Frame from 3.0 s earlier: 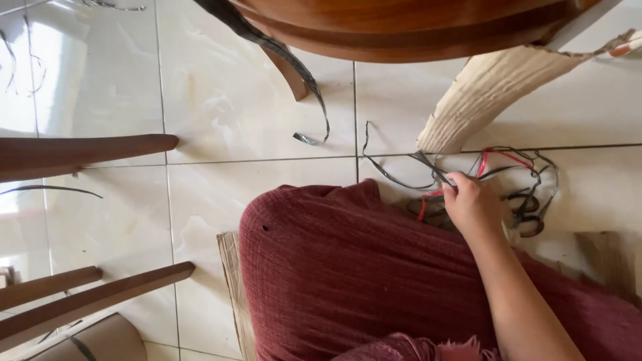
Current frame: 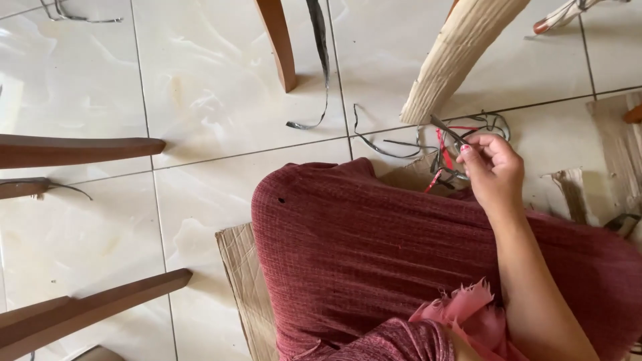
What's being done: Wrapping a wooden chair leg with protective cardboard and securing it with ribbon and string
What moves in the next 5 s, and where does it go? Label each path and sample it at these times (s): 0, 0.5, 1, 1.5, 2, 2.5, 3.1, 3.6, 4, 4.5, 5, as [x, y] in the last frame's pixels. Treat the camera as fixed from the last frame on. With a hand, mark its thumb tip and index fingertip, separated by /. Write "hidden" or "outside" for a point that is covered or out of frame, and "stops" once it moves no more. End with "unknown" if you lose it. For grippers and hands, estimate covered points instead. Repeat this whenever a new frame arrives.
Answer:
gray plastic ribbon: [451, 133] [455, 138] [557, 47] [474, 71] [549, 66] [504, 53] [452, 40] [433, 45] [407, 46] [495, 74] [526, 59]
corrugated cardboard wrap: [456, 55] [456, 55] [456, 55] [456, 55] [456, 55] [466, 47] [467, 52] [461, 54] [454, 48] [486, 17] outside
right hand: [465, 149]/[466, 143] [476, 150]/[475, 146] [554, 75]/[553, 76] [495, 91]/[497, 85] [568, 112]/[574, 121] [512, 10]/outside [461, 39]/[481, 11] [462, 39]/[486, 15] [476, 32]/[485, 25] [500, 22]/[522, 7] [508, 35]/[518, 22]

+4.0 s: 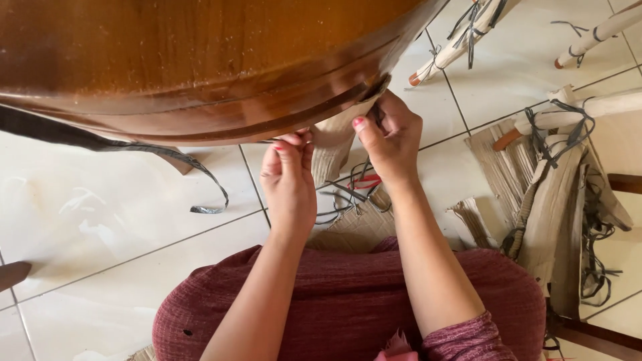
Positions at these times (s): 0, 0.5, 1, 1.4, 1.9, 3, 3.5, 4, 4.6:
gray plastic ribbon: [291, 138] [378, 168] [400, 161] [396, 156] [396, 148] [387, 139] [382, 142] [369, 129] [389, 132]
corrugated cardboard wrap: [336, 138] [357, 117] [334, 142] stops
left hand: [275, 141]/[290, 133] [363, 154]/[371, 147] [394, 153]/[400, 145] [410, 186]/[427, 176] [376, 130]/[386, 128] [377, 138]/[392, 119] [369, 138]/[388, 120] [379, 161]/[388, 146] [377, 156]/[385, 150]
right hand: [354, 118]/[362, 108] [373, 112]/[388, 97] [381, 129]/[386, 119] [381, 146]/[375, 142] [414, 134]/[410, 131] [403, 147]/[417, 123] [397, 136]/[386, 136] [383, 140]/[379, 119] [400, 137]/[397, 129]

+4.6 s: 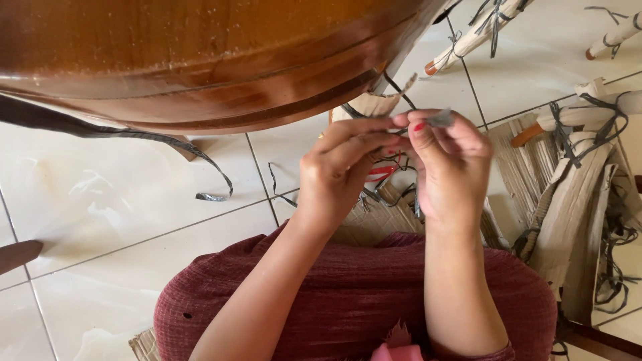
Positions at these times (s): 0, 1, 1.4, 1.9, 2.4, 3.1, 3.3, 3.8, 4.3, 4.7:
gray plastic ribbon: [403, 120] [391, 117] [371, 109] [366, 112] [363, 113] [369, 106] [371, 104] [365, 103] [387, 100] [389, 110]
left hand: [388, 146]/[397, 140] [361, 124]/[379, 129] [333, 112]/[350, 111] [324, 117]/[325, 129] [331, 119]/[337, 118] [399, 141]/[364, 111] [375, 114]/[356, 117] [335, 117]/[355, 125] [343, 111]/[358, 126] [354, 116]/[377, 118]
right hand: [415, 127]/[412, 118] [439, 126]/[429, 127] [437, 119]/[429, 124] [426, 74]/[407, 81] [420, 72]/[409, 83] [442, 74]/[420, 87] [439, 79]/[420, 89] [439, 77]/[423, 87] [449, 110]/[432, 131] [424, 158]/[417, 164]

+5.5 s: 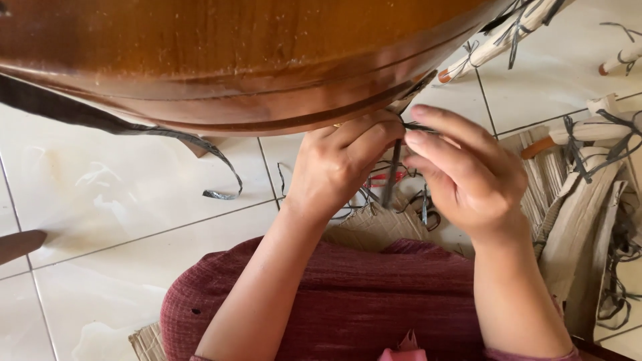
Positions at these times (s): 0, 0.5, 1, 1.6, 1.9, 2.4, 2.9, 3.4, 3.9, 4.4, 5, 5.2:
gray plastic ribbon: [401, 128] [386, 133] [395, 108] [406, 107] [401, 123] [395, 125] [383, 117] stops
gray plastic ribbon: hidden hidden hidden hidden hidden hidden hidden [354, 203] [354, 192] [380, 178] [428, 109] [371, 167]
left hand: [390, 126]/[401, 131] [372, 134]/[395, 122] [382, 133]/[359, 104] [383, 131]/[339, 105] [390, 138]/[396, 138] [388, 144]/[387, 145] [355, 124]/[365, 132] [358, 237]/[352, 211] [372, 260]/[361, 244] [378, 186]/[367, 170] [368, 151]/[338, 134] [369, 148]/[340, 130]
right hand: [406, 157]/[422, 137] [417, 117]/[411, 135] [422, 122]/[400, 121] [410, 120]/[404, 125] [400, 138]/[399, 139] [393, 142]/[403, 137] [431, 109]/[453, 131] [409, 212]/[406, 204] [358, 195]/[361, 190] [376, 189]/[376, 194] [422, 133]/[421, 131] [392, 134]/[385, 128]

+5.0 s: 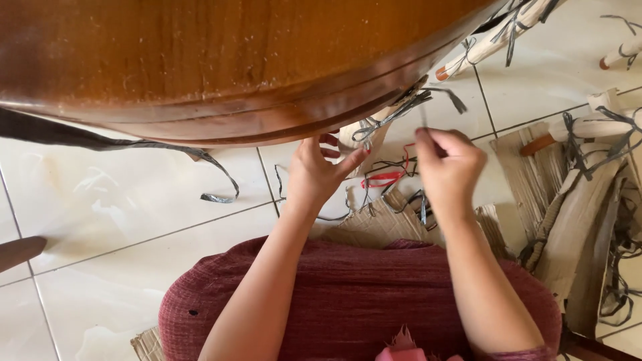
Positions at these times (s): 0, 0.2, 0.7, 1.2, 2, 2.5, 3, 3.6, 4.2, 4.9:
gray plastic ribbon: [422, 112] [365, 171] [352, 176] [329, 141] [347, 176] [387, 150] [379, 162] [377, 161] [364, 181] [359, 156]
left hand: [364, 153]/[333, 136] [365, 150]/[335, 132] [332, 126]/[343, 117] [293, 136]/[306, 135] [353, 182]/[350, 180] [371, 162]/[379, 157] [374, 161]/[381, 161] [370, 180]/[379, 186] [367, 185]/[366, 185] [308, 140]/[318, 148]
right hand: [419, 134]/[417, 132] [387, 136]/[380, 130] [384, 138]/[378, 120] [370, 147]/[377, 141] [357, 159]/[347, 143] [386, 169]/[384, 167] [394, 164]/[387, 152] [373, 160]/[369, 149] [382, 166]/[381, 160] [387, 172]/[376, 180]

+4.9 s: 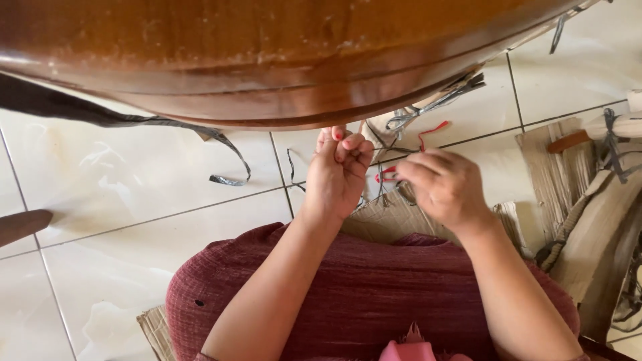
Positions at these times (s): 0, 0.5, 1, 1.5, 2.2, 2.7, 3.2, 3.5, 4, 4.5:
left hand: [328, 126]/[338, 136] [324, 129]/[325, 137] [384, 144]/[384, 144] [388, 140]/[387, 142] [387, 149]/[384, 143] [380, 144]/[382, 139] [382, 148]/[382, 145] [384, 149]/[382, 145] [379, 146]/[377, 144] [380, 143]/[382, 142]
right hand: [410, 166]/[397, 174] [412, 125]/[407, 133] [415, 133]/[410, 142] [372, 177]/[371, 182] [394, 139]/[389, 146] [380, 149]/[383, 145] [392, 145]/[395, 138] [386, 148]/[390, 138] [392, 145]/[401, 133] [388, 150]/[396, 138]

